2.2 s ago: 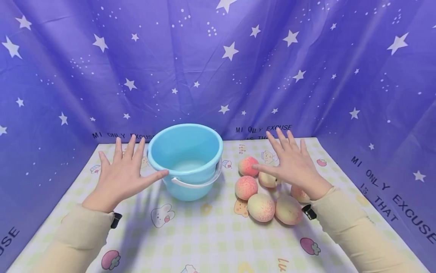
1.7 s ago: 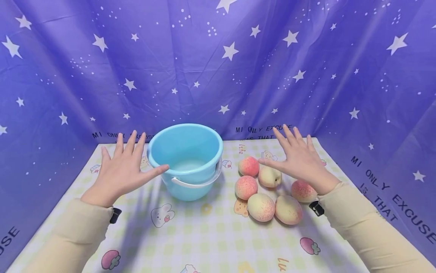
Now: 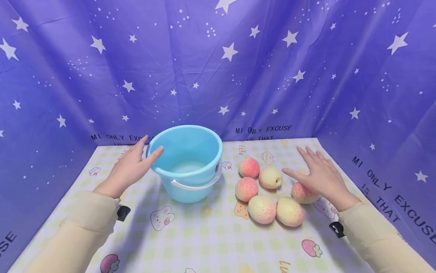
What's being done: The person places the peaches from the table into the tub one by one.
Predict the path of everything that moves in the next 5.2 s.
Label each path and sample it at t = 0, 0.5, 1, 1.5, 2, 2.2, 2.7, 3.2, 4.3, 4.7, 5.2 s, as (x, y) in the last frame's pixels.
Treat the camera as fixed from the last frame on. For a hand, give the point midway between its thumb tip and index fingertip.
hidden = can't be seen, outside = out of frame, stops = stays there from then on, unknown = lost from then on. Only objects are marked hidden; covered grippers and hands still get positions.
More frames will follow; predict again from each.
pink peach: (305, 192) (305, 192) (305, 192) (305, 192) (305, 192) (305, 192) (303, 190) (303, 191) (303, 190) (302, 188) (302, 183)
right hand: (298, 158) (300, 168) (302, 175) (304, 179) (305, 183) (305, 183) (306, 183) (306, 185) (305, 185) (303, 185) (303, 179)

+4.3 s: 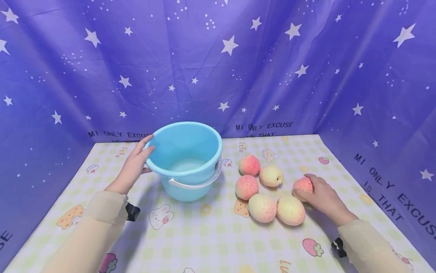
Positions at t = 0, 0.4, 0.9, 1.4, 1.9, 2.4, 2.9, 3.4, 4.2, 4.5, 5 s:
pink peach: (305, 189) (303, 187) (304, 182) (303, 174) (300, 166) (297, 157) (292, 150) (283, 146) (267, 140) (261, 138) (252, 135)
right hand: (307, 183) (305, 183) (304, 177) (304, 168) (302, 162) (297, 153) (293, 146) (283, 142) (267, 137) (263, 136) (253, 133)

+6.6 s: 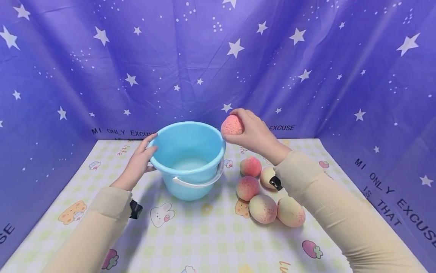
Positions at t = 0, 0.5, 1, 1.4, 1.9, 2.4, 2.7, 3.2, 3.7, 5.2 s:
pink peach: (233, 128) (228, 128) (220, 127) (214, 129) (208, 131) (202, 133) (198, 135) (192, 137) (190, 139) hidden
right hand: (233, 126) (227, 125) (218, 125) (212, 127) (206, 129) (200, 131) (195, 133) (189, 136) (188, 138) (209, 135)

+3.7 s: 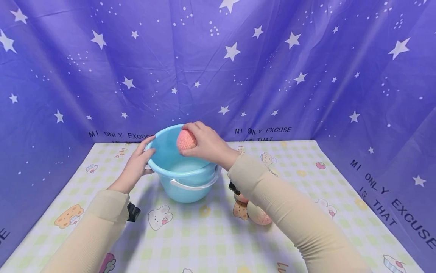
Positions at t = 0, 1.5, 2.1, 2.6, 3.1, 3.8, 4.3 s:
right hand: (186, 140) (206, 137) (218, 135) (227, 145) (233, 153) (239, 160) (244, 161)

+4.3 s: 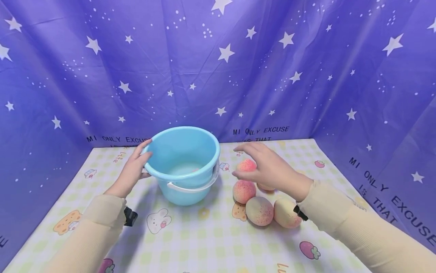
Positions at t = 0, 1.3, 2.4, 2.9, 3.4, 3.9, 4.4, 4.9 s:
right hand: (240, 162) (251, 175) (265, 187) (271, 191) (275, 195) (276, 200) (280, 201) (280, 202)

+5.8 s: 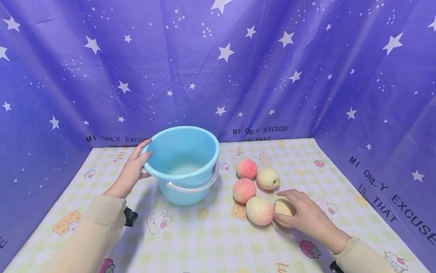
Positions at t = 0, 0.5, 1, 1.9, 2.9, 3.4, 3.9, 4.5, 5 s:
pale yellow peach: (287, 213) (287, 213) (287, 212) (286, 212) (287, 207) (286, 202) (284, 196) (280, 189) (274, 181)
right hand: (280, 206) (281, 207) (281, 209) (280, 210) (284, 205) (283, 201) (281, 194) (278, 189) (271, 181)

